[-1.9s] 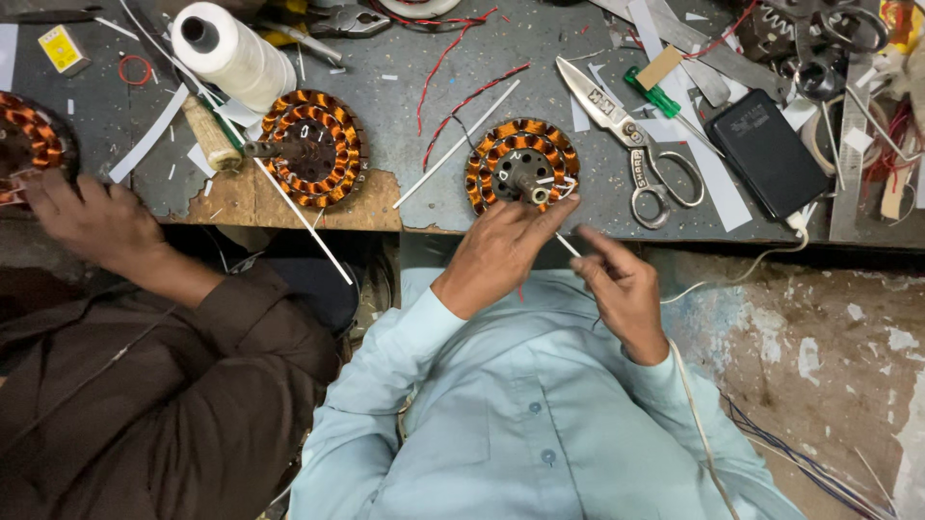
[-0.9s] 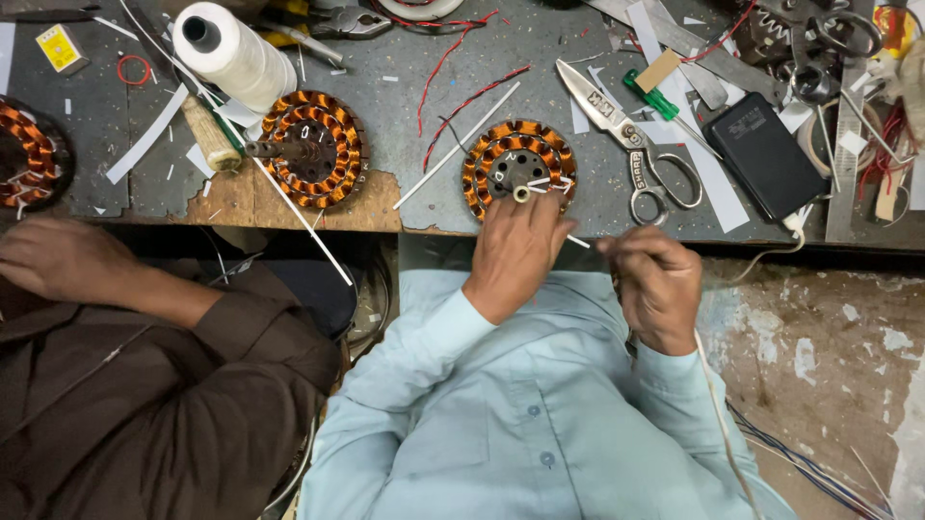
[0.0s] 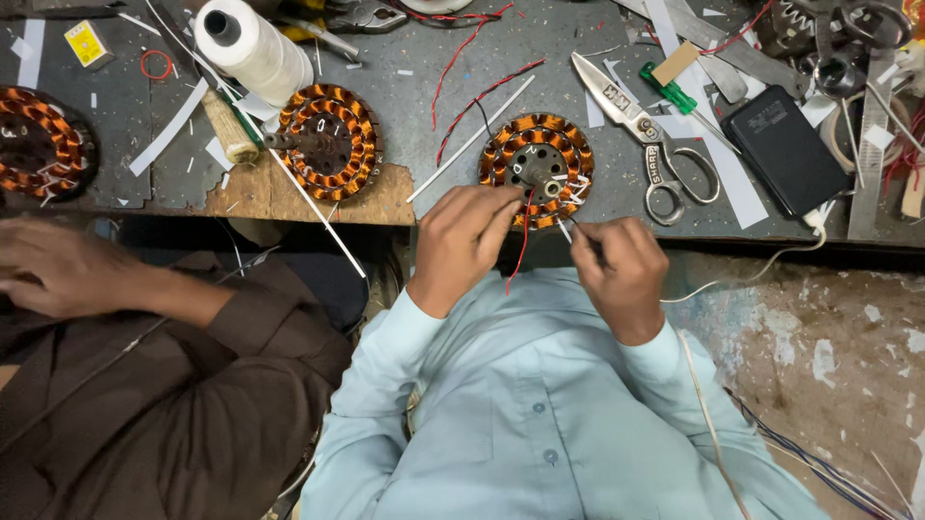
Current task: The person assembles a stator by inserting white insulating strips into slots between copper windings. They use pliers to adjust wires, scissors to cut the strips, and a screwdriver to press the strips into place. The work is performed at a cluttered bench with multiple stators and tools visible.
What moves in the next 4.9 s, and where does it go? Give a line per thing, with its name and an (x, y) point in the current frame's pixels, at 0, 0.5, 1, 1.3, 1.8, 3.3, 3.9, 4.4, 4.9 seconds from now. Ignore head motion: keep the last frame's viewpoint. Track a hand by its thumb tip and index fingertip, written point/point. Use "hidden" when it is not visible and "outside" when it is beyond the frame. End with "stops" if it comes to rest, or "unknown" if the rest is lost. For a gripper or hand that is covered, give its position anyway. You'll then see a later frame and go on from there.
large metal scissors: (645, 129) (645, 129) (645, 129) (645, 129) (645, 129) (645, 129) (657, 153) (629, 193) (601, 234)
left hand: (515, 206)/(516, 192) (551, 218)/(542, 211) (516, 205)/(517, 187) (516, 185)/(514, 167) (493, 154)/(485, 140) (467, 141)/(461, 131) (469, 217)/(469, 207) (515, 204)/(521, 186) (530, 205)/(515, 168)
right hand: (574, 233)/(585, 234) (573, 218)/(591, 216) (571, 215)/(600, 213) (597, 206)/(598, 188) (603, 206)/(603, 188) (587, 222)/(572, 211) (677, 249)/(673, 218) (646, 266)/(654, 250) (586, 299)/(626, 252)

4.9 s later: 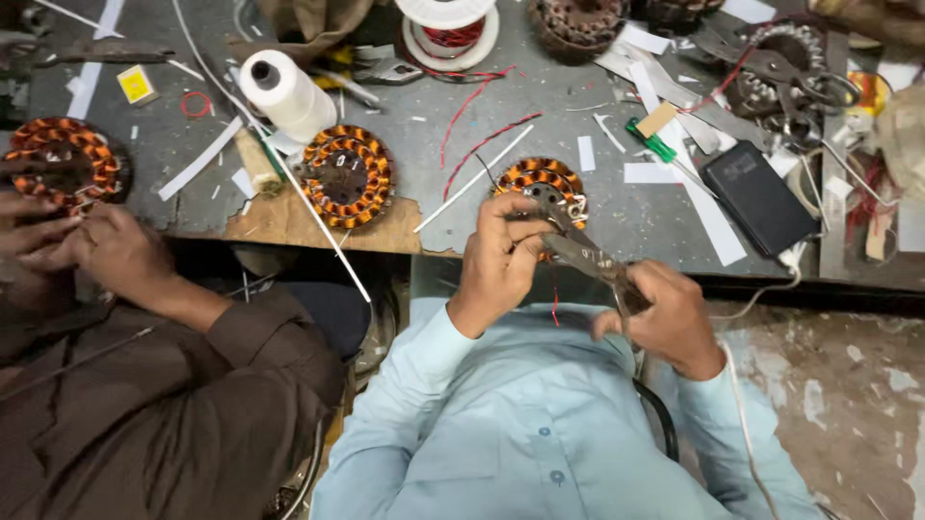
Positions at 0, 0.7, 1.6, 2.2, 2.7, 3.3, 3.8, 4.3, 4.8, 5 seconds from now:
copper-wound stator with lead wires: (541, 199) (528, 209) (544, 214) (538, 214) (541, 207) (539, 203) (539, 203) (539, 203) (537, 210) (568, 205)
large metal scissors: (603, 269) (628, 260) (635, 216) (615, 234) (691, 198) (626, 279) (626, 272) (675, 208) (603, 199) (603, 199)
left hand: (539, 236)/(526, 202) (549, 246)/(554, 232) (543, 187)/(549, 176) (538, 216)/(545, 203) (523, 227)/(520, 194) (573, 251)/(581, 239) (560, 253)/(571, 241) (525, 260)/(530, 227) (403, 299)/(407, 267) (392, 300)/(401, 269)
right hand: (589, 328)/(626, 285) (620, 291)/(653, 294) (617, 281)/(665, 235) (595, 286)/(649, 263) (652, 261)/(689, 254) (603, 340)/(642, 296) (610, 314)/(655, 295) (650, 266)/(681, 252) (563, 211)/(553, 190) (625, 178)/(596, 170)

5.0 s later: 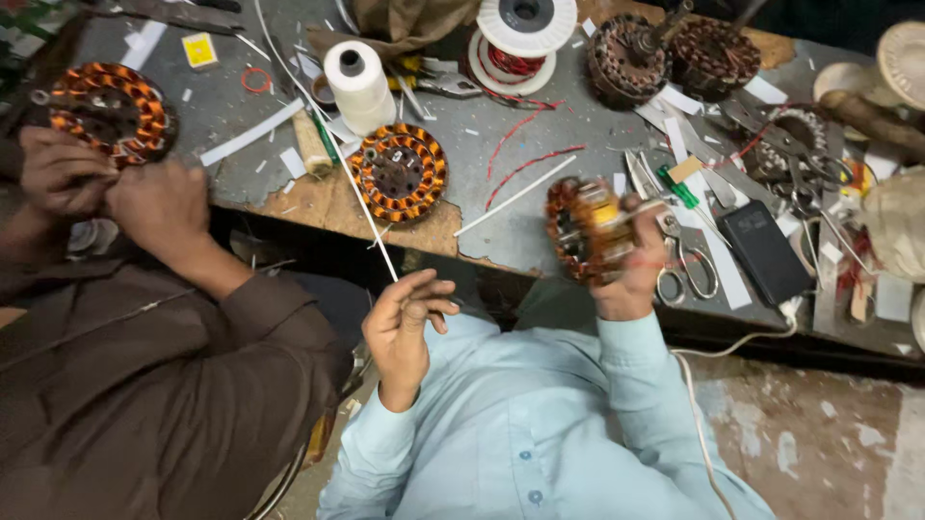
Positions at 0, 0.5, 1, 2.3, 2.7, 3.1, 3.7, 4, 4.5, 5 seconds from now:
copper-wound stator with lead wires: (590, 230) (516, 251) (370, 92) outside stops
copper-wound stator with shaft: (399, 173) (399, 173) (399, 173) (357, 185) (522, 194) (580, 214) (550, 214) (558, 214) (602, 208) (602, 208)
thin white sleeve tube: (515, 196) (515, 196) (515, 196) (515, 196) (515, 196) (515, 196) (502, 190) (483, 157) stops
twisted red and black wire: (526, 165) (526, 165) (526, 165) (526, 165) (520, 161) (514, 157) (492, 129) (488, 128) (494, 124) (494, 124)
left hand: (421, 301)/(429, 272) (511, 296)/(480, 242) (327, 143)/(321, 116) (336, 173)/(322, 156) (490, 220)/(476, 205) (480, 202)/(474, 193) (476, 191)/(476, 171) (464, 181)/(460, 172) (513, 344)/(493, 319) (538, 349)/(532, 319)
right hand: (646, 211)/(620, 201) (563, 255)/(551, 239) (597, 251)/(604, 227) (535, 248)/(537, 243) (561, 228)/(558, 193) (601, 240)/(611, 207) (576, 233)/(565, 208) (576, 248)/(589, 196) (661, 322)/(670, 316) (701, 329)/(708, 326)

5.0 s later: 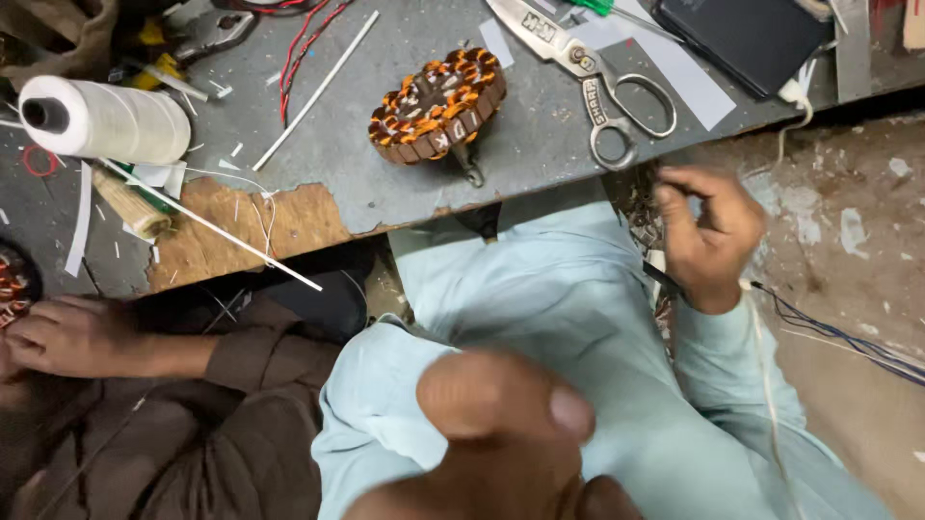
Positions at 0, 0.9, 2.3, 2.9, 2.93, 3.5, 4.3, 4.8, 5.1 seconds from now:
large metal scissors: (580, 61) (693, 245) (637, 255) (638, 250) (638, 251) (639, 245) stops
long white insulating strip: (668, 55) (696, 43) (601, 91) (615, 71) (613, 73) (603, 85) (600, 92) stops
left hand: (368, 393)/(320, 386) (748, 178)/(755, 158) (614, 183)/(611, 159) (613, 173)/(609, 148) (613, 173)/(610, 149) (611, 172)/(611, 149) (617, 158)/(611, 134) (610, 148)/(604, 125) (609, 154)/(604, 128)
right hand: (663, 186)/(672, 178) (653, 273)/(656, 261) (617, 304)/(624, 286) (613, 292)/(622, 282) (612, 293)/(622, 282) (609, 287)/(621, 283) (616, 289)/(624, 276) (612, 286)/(621, 278) (612, 279)/(622, 278)

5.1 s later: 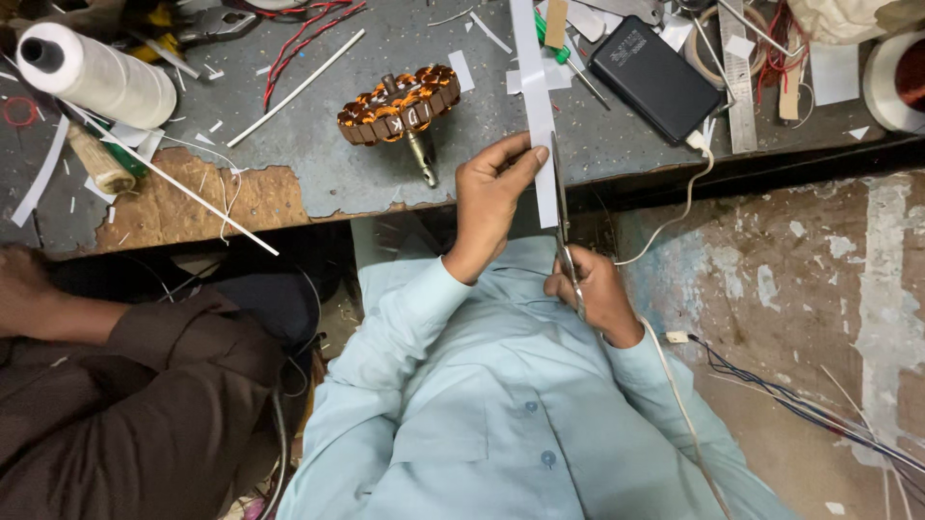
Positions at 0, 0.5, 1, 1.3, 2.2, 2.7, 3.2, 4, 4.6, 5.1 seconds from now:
large metal scissors: (562, 234) (562, 226) (564, 211) (565, 216) (572, 211) (612, 206) (563, 225) (544, 275) (542, 275) (638, 224)
long white insulating strip: (536, 104) (539, 85) (536, 65) (545, 64) (556, 102) (535, 185) (515, 278) (476, 223) (474, 217) (474, 196)
green-handled screwdriver: (559, 51) (559, 51) (559, 51) (559, 51) (559, 51) (559, 51) (559, 51) (559, 51) (559, 51) (563, 115)
left hand: (538, 155)/(537, 134) (540, 143)/(528, 119) (537, 147)/(535, 125) (539, 135)/(531, 112) (554, 147)/(551, 124) (516, 196)/(517, 177) (495, 277)/(502, 261) (460, 231)/(460, 216) (458, 222)/(457, 209) (559, 152)/(558, 149)
right hand: (548, 281)/(557, 281) (550, 279)/(557, 272) (542, 265)/(558, 260) (545, 271)/(556, 262) (544, 268)/(560, 252) (568, 250)/(575, 247) (533, 274)/(532, 266) (556, 318)/(553, 315) (553, 326)/(559, 320) (599, 273)/(599, 275)

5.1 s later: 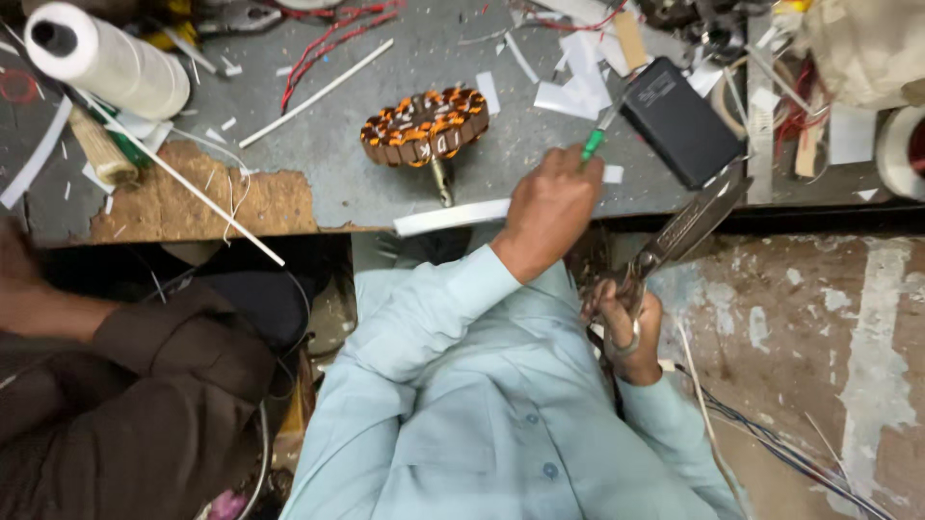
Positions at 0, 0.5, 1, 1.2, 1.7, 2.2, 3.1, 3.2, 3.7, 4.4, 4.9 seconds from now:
large metal scissors: (650, 257) (638, 273) (529, 289) (525, 292) (541, 288) (537, 300) (537, 299) (531, 290) (533, 296) (595, 270) (529, 291)
long white insulating strip: (491, 211) (468, 259) (488, 234) (492, 232) (501, 253) (490, 229) (491, 233) (496, 232) (495, 230) (536, 303) (485, 232)
green-handled screwdriver: (593, 143) (569, 104) stops
left hand: (583, 178)/(582, 175) (557, 243)/(569, 232) (473, 239)/(473, 225) (477, 236)/(476, 222) (494, 261)/(498, 248) (464, 244)/(466, 228) (473, 240)/(474, 224) (477, 240)/(478, 224) (485, 232)/(485, 219) (519, 304)/(526, 290) (466, 239)/(468, 225)
right hand: (606, 302)/(605, 301) (595, 302)/(599, 308) (539, 344)/(541, 335) (537, 347)/(541, 340) (537, 332)/(540, 324) (545, 346)/(541, 334) (544, 350)/(545, 339) (542, 348)/(546, 338) (543, 350)/(545, 339) (552, 309)/(553, 301) (537, 347)/(541, 338)

